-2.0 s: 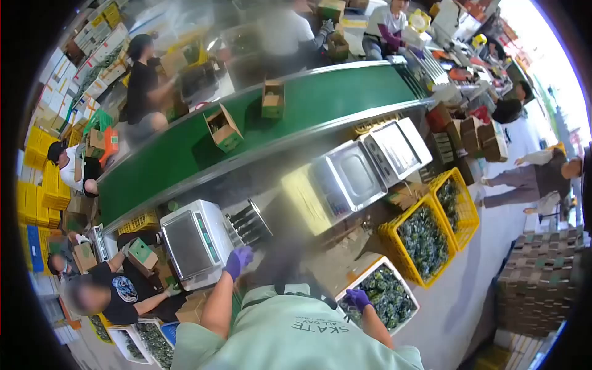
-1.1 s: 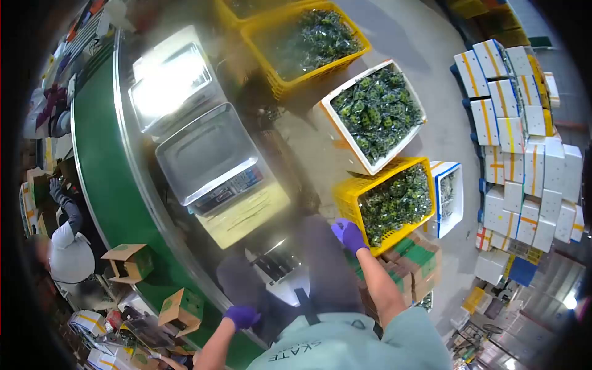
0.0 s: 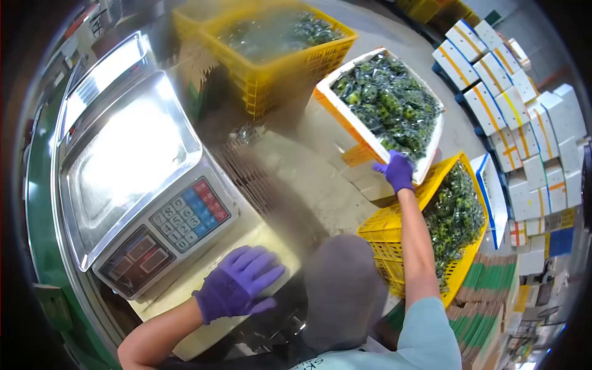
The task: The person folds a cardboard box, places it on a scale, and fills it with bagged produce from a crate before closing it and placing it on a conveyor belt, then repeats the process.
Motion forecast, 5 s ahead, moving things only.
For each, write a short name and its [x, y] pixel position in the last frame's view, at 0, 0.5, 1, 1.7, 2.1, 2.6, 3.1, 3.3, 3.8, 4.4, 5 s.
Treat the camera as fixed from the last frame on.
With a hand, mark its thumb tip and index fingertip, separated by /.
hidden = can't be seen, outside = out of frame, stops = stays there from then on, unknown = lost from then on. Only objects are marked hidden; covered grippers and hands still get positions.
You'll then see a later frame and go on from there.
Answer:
white foam box of bagged fruit: [381, 111] [391, 113] [404, 106] [396, 100] [394, 100] [403, 118] [408, 147] [432, 184] [415, 205] stops
brown and green cardboard box: hidden hidden hidden hidden hidden hidden hidden hidden hidden [310, 79] [234, 348]
left hand: [275, 303]/[281, 270] [287, 290]/[295, 256] [372, 145]/[383, 133] [370, 143]/[368, 144] [366, 146]/[364, 147] [347, 176]/[344, 178] [333, 207]/[335, 200] [264, 303]/[264, 288] [250, 366]/[244, 352] [237, 338]/[244, 321] outside/[128, 354]
right hand: [374, 166]/[390, 155] [378, 164]/[392, 156] [392, 174]/[398, 165] [388, 175]/[393, 166] [385, 178]/[392, 170] [367, 214]/[374, 205] [367, 226]/[377, 216] [371, 226]/[373, 215] [287, 212]/[295, 198] [371, 141]/[365, 131] [424, 300]/[401, 285]

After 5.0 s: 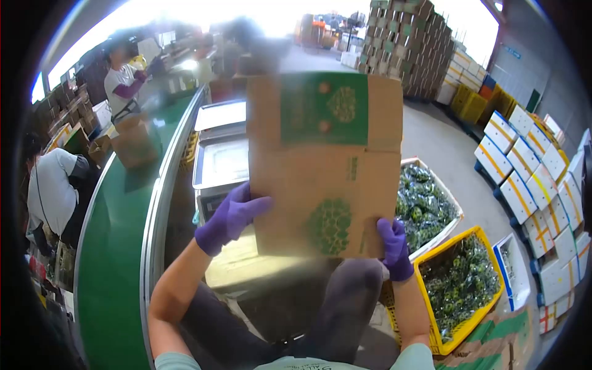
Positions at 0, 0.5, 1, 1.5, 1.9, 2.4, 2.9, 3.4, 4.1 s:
brown and green cardboard box: [326, 166] [296, 163] [246, 182] [215, 195] [298, 191] [254, 192] [257, 206] [259, 210] [264, 231]
left hand: [267, 197]/[275, 181] [250, 190]/[257, 178] unknown
right hand: [380, 220]/[371, 217] [351, 190]/[345, 185] unknown

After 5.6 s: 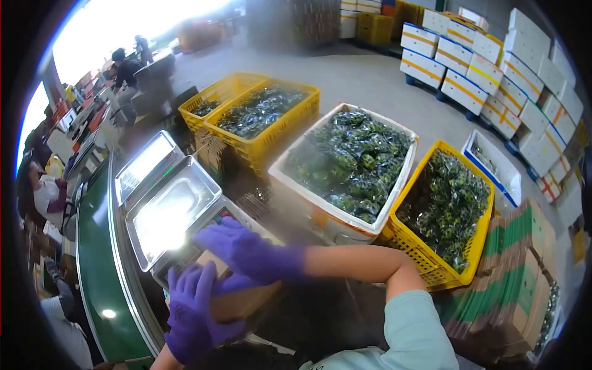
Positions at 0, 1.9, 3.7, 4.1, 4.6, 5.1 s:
brown and green cardboard box: [236, 282] hidden [300, 189] [293, 196] [279, 190] [206, 186]

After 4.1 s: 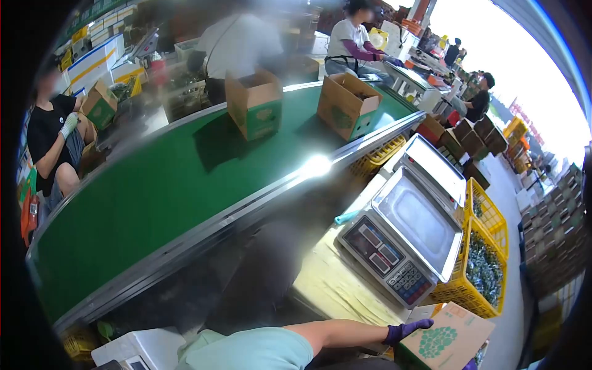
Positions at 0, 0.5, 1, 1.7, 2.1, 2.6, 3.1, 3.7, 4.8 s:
brown and green cardboard box: [446, 339] [449, 324] [464, 265] [442, 203] [428, 237] stops
left hand: [431, 323]/[440, 328] [429, 318]/[445, 324] [423, 267]/[440, 269] [423, 231]/[431, 232] [397, 273]/[408, 264] [370, 337]/[375, 330] [363, 342]/[371, 334] [366, 344]/[374, 335] [366, 348]/[375, 336]
right hand: [465, 366]/[462, 360] [476, 346]/[478, 334] [509, 324]/[510, 298] [451, 247]/[456, 243] [423, 283]/[428, 273] [438, 322]/[448, 313] outside outside outside

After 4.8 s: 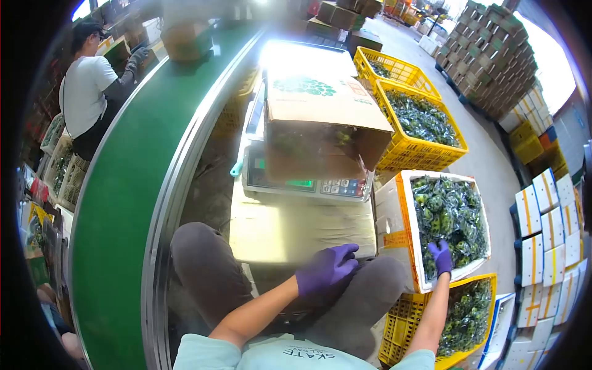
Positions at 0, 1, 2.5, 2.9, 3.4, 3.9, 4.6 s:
green fruit in clear bag: hidden [443, 262] [343, 144] [344, 150] [344, 150] [344, 150] hidden
left hand: [354, 264]/[354, 247] [346, 260]/[352, 247] [351, 271]/[357, 252] [350, 271]/[355, 252] [353, 270]/[357, 252] [352, 270]/[357, 252] [359, 149]/[357, 143]
right hand: [431, 246]/[439, 241] [448, 265]/[456, 261] [345, 155]/[341, 130] [444, 219]/[453, 209] [421, 246]/[430, 241] [418, 247]/[425, 250] [436, 242]/[442, 241]

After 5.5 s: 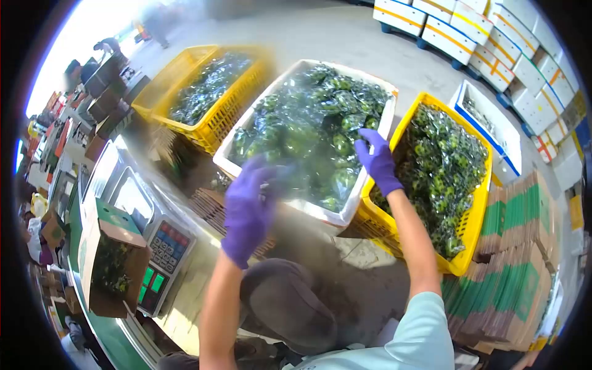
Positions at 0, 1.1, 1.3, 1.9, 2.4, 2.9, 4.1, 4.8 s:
green fruit in clear bag: hidden hidden [257, 142] [116, 315] [128, 291] [116, 287] hidden hidden
left hand: [273, 192]/[270, 172] [268, 298]/[255, 277] [261, 299]/[249, 279] [246, 309]/[232, 297] [233, 320]/[219, 299] [234, 316]/[222, 297] [246, 303]/[237, 282] [277, 301]/[265, 277]
right hand: [358, 143]/[362, 133] [248, 157]/[242, 145] [250, 147]/[250, 143] [119, 308]/[108, 310] [142, 295]/[119, 285] [125, 286]/[102, 282] [381, 179]/[392, 161] [410, 171]/[425, 157]

